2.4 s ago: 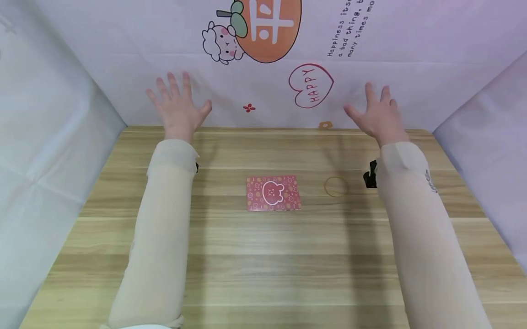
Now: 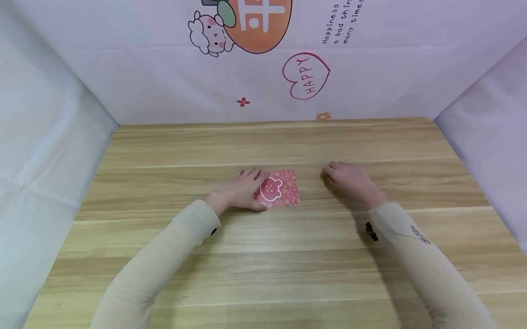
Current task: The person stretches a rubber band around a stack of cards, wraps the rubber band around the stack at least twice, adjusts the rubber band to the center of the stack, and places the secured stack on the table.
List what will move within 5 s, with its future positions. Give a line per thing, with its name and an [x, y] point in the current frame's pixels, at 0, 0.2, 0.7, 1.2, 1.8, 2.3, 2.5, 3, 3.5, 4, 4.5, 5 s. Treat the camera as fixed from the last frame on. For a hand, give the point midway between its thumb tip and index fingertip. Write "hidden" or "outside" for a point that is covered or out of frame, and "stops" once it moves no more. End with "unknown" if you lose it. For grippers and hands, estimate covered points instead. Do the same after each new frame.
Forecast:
stack of pink bear cards: [273, 189] [273, 189] [273, 189] [273, 188] [271, 186] [272, 185] [272, 184] [273, 181] [276, 178] [279, 170] [277, 167] [276, 164]
yellow rubber band: hidden hidden hidden [319, 166] [311, 162] [312, 163] [312, 165] [317, 160] [317, 157] [314, 159] [305, 164] [303, 167]
left hand: [273, 191] [273, 192] [273, 192] [273, 193] [270, 188] [269, 188] [270, 188] [275, 188] [273, 182] [273, 178] [272, 175] [272, 172]
right hand: [332, 176] [332, 176] [329, 171] [323, 159] [320, 157] [314, 159] [317, 155] [320, 149] [318, 152] [316, 158] [309, 166] [307, 168]

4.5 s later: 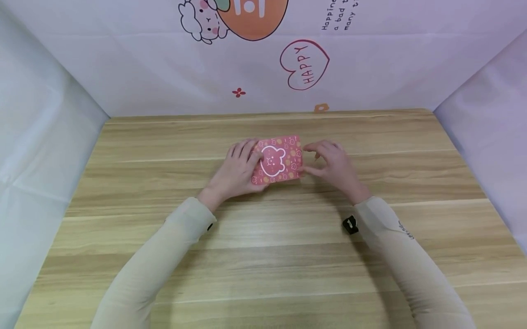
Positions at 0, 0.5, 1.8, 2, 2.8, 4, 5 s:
stack of pink bear cards: [274, 161] [273, 158] [277, 150] [278, 150] [276, 160] [281, 166] [275, 156]
left hand: [270, 170] [269, 167] [252, 141] [253, 145] [256, 153] [262, 162] [255, 152]
right hand: [307, 160] [306, 162] [302, 158] [303, 158] [302, 166] [302, 164] [304, 145]

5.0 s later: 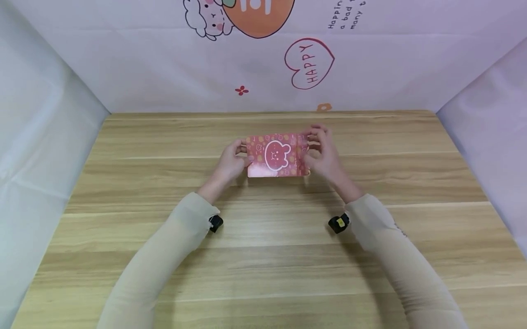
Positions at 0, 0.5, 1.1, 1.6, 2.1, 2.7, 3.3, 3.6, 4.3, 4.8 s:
stack of pink bear cards: [278, 155] [275, 145] [277, 140] [279, 138] [276, 128] [272, 124] [267, 125] [274, 127] [270, 127] [268, 126]
yellow rubber band: [299, 154] [297, 143] [296, 139] [297, 136] [291, 132] [285, 130] [283, 138] [287, 132] [284, 138] [283, 141]
left hand: [257, 151] [255, 143] [259, 138] [260, 139] [257, 132] [250, 125] [246, 128] [252, 130] [250, 133] [246, 131]
right hand: [307, 145] [301, 151] [304, 148] [308, 143] [297, 148] [291, 156] [292, 164] [292, 157] [289, 169] [289, 174]

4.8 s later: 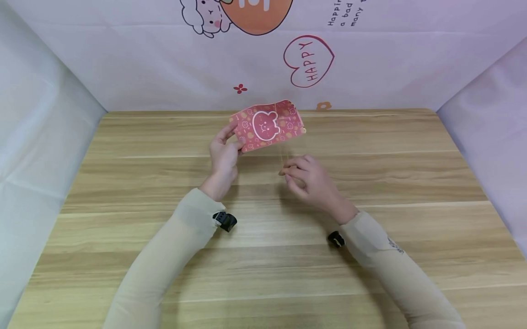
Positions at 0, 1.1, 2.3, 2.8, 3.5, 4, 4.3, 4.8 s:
stack of pink bear cards: [267, 125] [276, 136] [276, 130] [277, 137] stops
yellow rubber band: [282, 141] [291, 146] [289, 135] [290, 141] [289, 149] [294, 144] [294, 140] [299, 142]
left hand: [245, 130] [256, 141] [252, 135] [255, 142] stops
right hand: [288, 174] [306, 156] [293, 165] [295, 166] [290, 169] [303, 167] [304, 167] [316, 166]

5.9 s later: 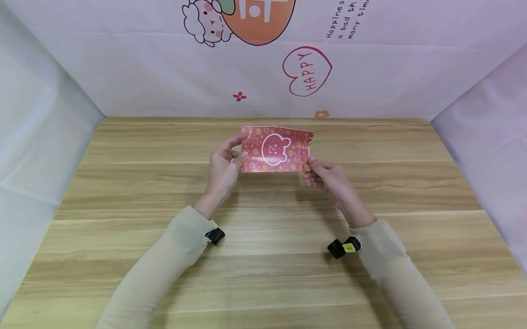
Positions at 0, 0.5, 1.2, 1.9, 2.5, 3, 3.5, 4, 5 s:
stack of pink bear cards: [276, 149] [283, 150] [281, 149] [279, 148] [284, 151] [279, 149] [264, 133] [272, 134] [268, 139]
yellow rubber band: [301, 153] [308, 151] [304, 147] [300, 146] [303, 148] [295, 148] [284, 143] [291, 140] [295, 138]
left hand: [253, 144] [261, 148] [261, 151] [259, 150] [267, 153] [266, 147] [253, 132] [257, 135] [255, 139]
right hand: [311, 164] [316, 158] [318, 158] [308, 163] [312, 159] [303, 164] [290, 167] [299, 155] [323, 146]

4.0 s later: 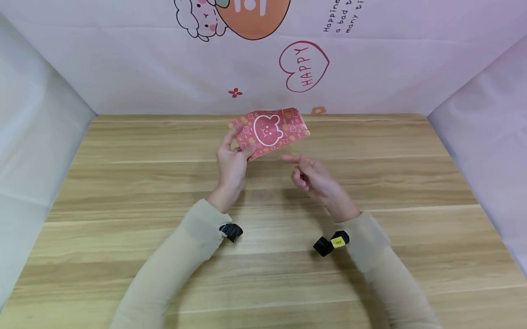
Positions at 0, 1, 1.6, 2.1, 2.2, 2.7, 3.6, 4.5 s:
stack of pink bear cards: [268, 132] [265, 137] [272, 152] [272, 151] [272, 151] [277, 156] [284, 167] [273, 162]
yellow rubber band: [288, 137] [293, 135] [294, 159] [294, 155] [294, 155] [298, 156] [311, 159] [308, 151]
left hand: [254, 133] [252, 136] [259, 144] [263, 147] [263, 147] [267, 151] [268, 159] [258, 155]
right hand: [297, 153] [320, 143] [309, 165] [304, 160] [305, 159] [305, 150] [323, 135] [323, 142]

